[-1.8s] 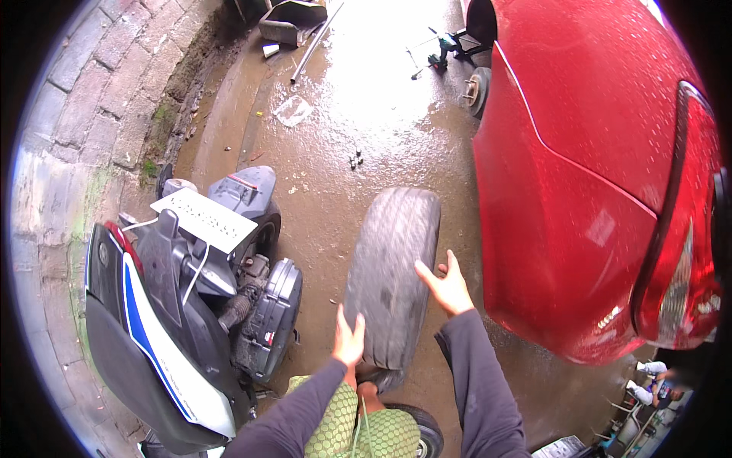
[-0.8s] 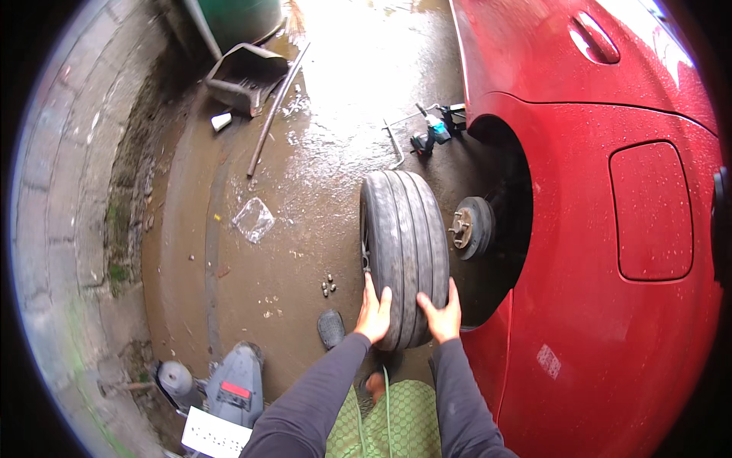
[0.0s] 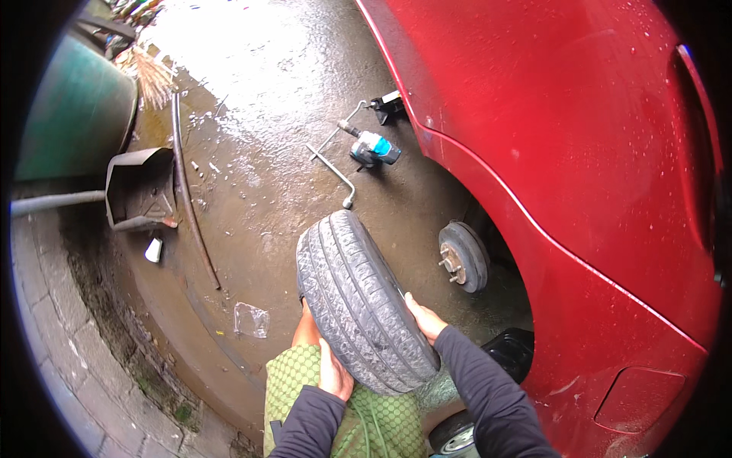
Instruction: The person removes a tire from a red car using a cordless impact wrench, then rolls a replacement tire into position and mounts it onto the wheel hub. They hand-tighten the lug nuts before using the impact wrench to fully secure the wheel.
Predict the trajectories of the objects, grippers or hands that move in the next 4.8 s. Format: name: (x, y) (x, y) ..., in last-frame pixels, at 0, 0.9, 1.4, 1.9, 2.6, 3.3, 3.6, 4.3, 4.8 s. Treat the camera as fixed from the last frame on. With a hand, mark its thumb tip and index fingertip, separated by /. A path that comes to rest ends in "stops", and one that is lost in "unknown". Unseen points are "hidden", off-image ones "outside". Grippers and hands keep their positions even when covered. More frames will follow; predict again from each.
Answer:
car wheel with black and silver alloy rim: (366, 302) (447, 265) (448, 272) (449, 263) (463, 263) (478, 255) (476, 248) (475, 254) (463, 252)
left hand: (319, 338)/(345, 326) (431, 315)/(428, 314) (237, 265)/(235, 261) (379, 220)/(368, 205) (404, 217)/(404, 192) (414, 208)/(413, 190) (410, 206)/(407, 189) (409, 221)/(406, 196) (406, 211)/(405, 185)
right hand: (409, 295)/(397, 305) (468, 310)/(508, 292) (487, 296)/(503, 281) (492, 322)/(525, 299) (436, 366)/(438, 349) (448, 329)/(450, 316) (450, 323)/(452, 308) (452, 337)/(455, 324) (382, 291)/(368, 291)

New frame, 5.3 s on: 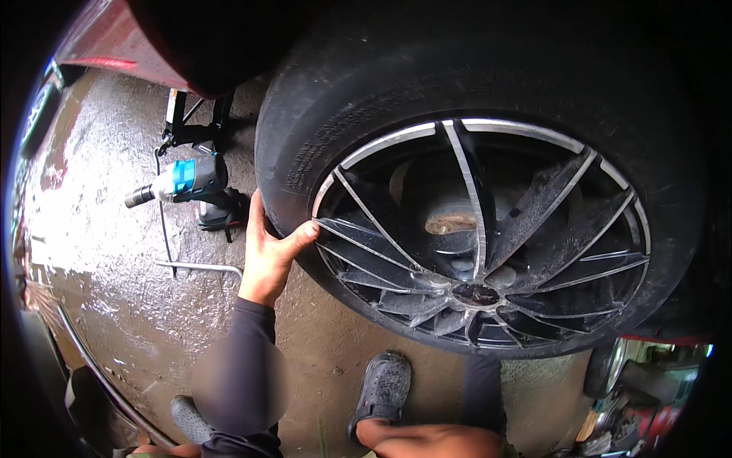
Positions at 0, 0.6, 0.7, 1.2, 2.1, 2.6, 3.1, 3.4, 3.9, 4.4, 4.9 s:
car wheel with black and silver alloy rim: (480, 200) (478, 211) (473, 211) (458, 211) (461, 212) (470, 235) (504, 241) (508, 247) (512, 244) (516, 231) (511, 223)
left hand: (323, 226)/(282, 179) (332, 239)/(291, 187) (327, 237)/(286, 187) (326, 233)/(285, 182) (343, 239)/(281, 180) (331, 225)/(281, 179) (308, 210)/(281, 122) (304, 205)/(282, 121) (310, 206)/(286, 128) (297, 223)/(265, 155) (290, 214)/(263, 165)
right hand: (396, 438)/(385, 451) (393, 432)/(381, 449) (391, 432)/(379, 450) (468, 379)/(446, 382) (594, 352)/(590, 332) (627, 303)/(626, 295) (605, 295)/(623, 293) (610, 296)/(628, 295) (612, 303)/(633, 291) (603, 321)/(638, 295) (591, 322)/(632, 296)

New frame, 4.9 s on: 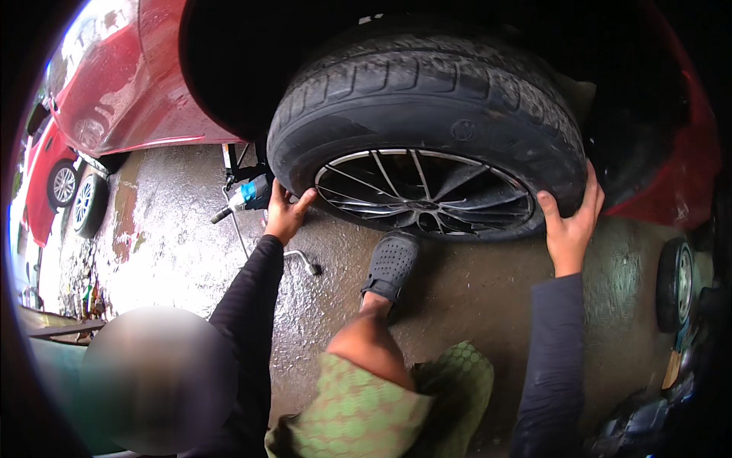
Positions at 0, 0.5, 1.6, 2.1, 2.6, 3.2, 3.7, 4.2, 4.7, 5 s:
car wheel with black and silver alloy rim: (426, 147) (435, 149) (428, 163) (421, 196) (380, 164) (434, 170) (429, 180) (427, 175) (416, 160) (414, 151)
left hand: (312, 194)/(292, 174) (317, 200)/(296, 185) (303, 159)/(297, 160) (275, 163)/(278, 158) (266, 161)/(271, 153) (288, 155)/(278, 155) (297, 156)/(284, 154) (299, 177)/(282, 167) (280, 185)/(272, 174) (280, 187)/(279, 178)
right hand: (538, 195)/(587, 164) (538, 234)/(526, 220) (587, 225)/(579, 216) (595, 209)/(588, 197) unknown

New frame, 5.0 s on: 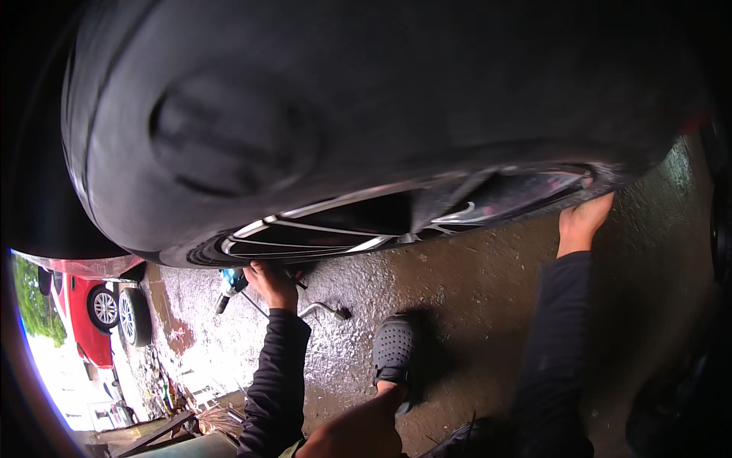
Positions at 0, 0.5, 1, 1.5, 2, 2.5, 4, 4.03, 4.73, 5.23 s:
car wheel with black and silver alloy rim: (366, 143) (373, 169) (375, 159) (380, 159) (391, 182) stops
L-shaped silver lug wrench: (317, 307) (317, 307) (317, 307) (317, 307) (317, 307) (317, 307) (269, 353) (260, 358) (252, 356) (243, 356)
hooked metal jack crank rod: (257, 310) (257, 310) (257, 310) (257, 310) (257, 310) (257, 310) (227, 316) (231, 315) (251, 310) (238, 310)
left hand: (246, 260)/(250, 244) (228, 268)/(233, 254) (208, 241)/(214, 240) (216, 238)/(218, 235) (203, 286)/(202, 277) (265, 344)/(265, 344) (229, 344)/(240, 359) (233, 345)/(245, 357) (229, 363)/(234, 372) (223, 363)/(225, 374)
right hand: (617, 169)/(604, 151) (617, 179)/(598, 160) (608, 187)/(591, 169) (609, 186)/(593, 170) (641, 149)/(639, 143) (287, 324)/(282, 310) (260, 372)/(265, 374) (253, 370)/(257, 372) (241, 361)/(243, 355) (229, 317)/(231, 323)

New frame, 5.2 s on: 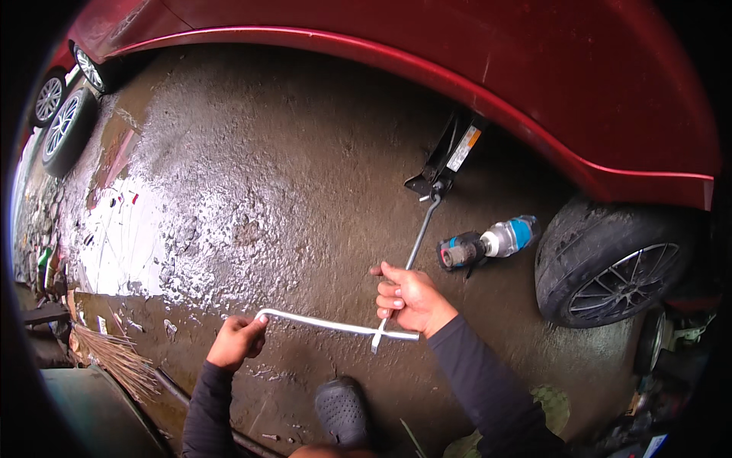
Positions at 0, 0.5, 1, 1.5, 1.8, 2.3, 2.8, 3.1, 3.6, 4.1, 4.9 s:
L-shaped silver lug wrench: (326, 324) (359, 337) (341, 329) (311, 326) (338, 361) (325, 328) (348, 341) (318, 330) (291, 335) (294, 317) (326, 313)
hooked metal jack crank rod: (409, 263) (378, 244) (418, 267) (411, 263) (391, 247) (419, 263) (384, 242) (418, 258) (385, 238) (419, 260) (445, 283)
left hand: (263, 319)/(258, 339) (410, 414)/(397, 429) (296, 338)/(293, 346) (258, 315)/(259, 339) (346, 425)/(355, 422) (278, 326)/(279, 326) (401, 409)/(386, 425) (306, 344)/(297, 347) (289, 384)/(286, 389) (251, 311)/(241, 324) (557, 324)/(542, 271)
right hand: (383, 264)/(373, 273) (345, 235)/(343, 236) (389, 270)/(403, 287) (379, 265)/(389, 275) (349, 249)/(359, 259) (384, 269)/(403, 289) (343, 232)/(346, 248) (385, 265)/(391, 286) (331, 237)/(337, 251) (374, 268)/(387, 295) (567, 350)/(566, 350)

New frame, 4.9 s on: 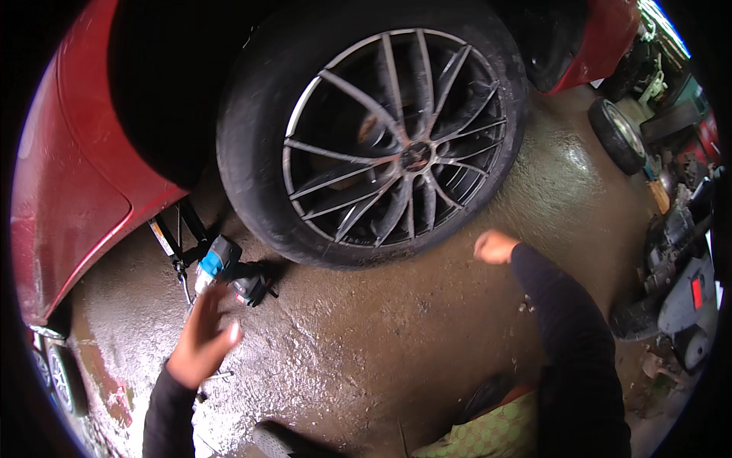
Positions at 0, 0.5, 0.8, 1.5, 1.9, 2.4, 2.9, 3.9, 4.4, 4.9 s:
car wheel with black and silver alloy rim: (377, 135) (375, 131) (377, 138) (377, 136) (376, 143) (373, 166) (355, 154) (380, 131) (375, 123) (373, 125)
silver lug nut: hidden hidden hidden hidden hidden hidden hidden (528, 303) (504, 251) (418, 153)
left hand: (236, 331)/(219, 286) (275, 212)/(262, 221) (291, 211)/(262, 236) (257, 211)/(253, 212) (270, 230)/(271, 228) (252, 212)/(256, 217) (261, 205)/(253, 204) (282, 202)/(263, 210) (306, 229)/(292, 238) (379, 215)/(400, 225)
right hand: (479, 257)/(479, 257) (531, 128)/(515, 142) (533, 123)/(522, 138) (527, 127)/(518, 126) (534, 100)/(525, 99) (531, 120)/(519, 118) (523, 111)/(515, 109) (530, 311)/(527, 301) (505, 254)/(503, 253) (420, 161)/(426, 148)

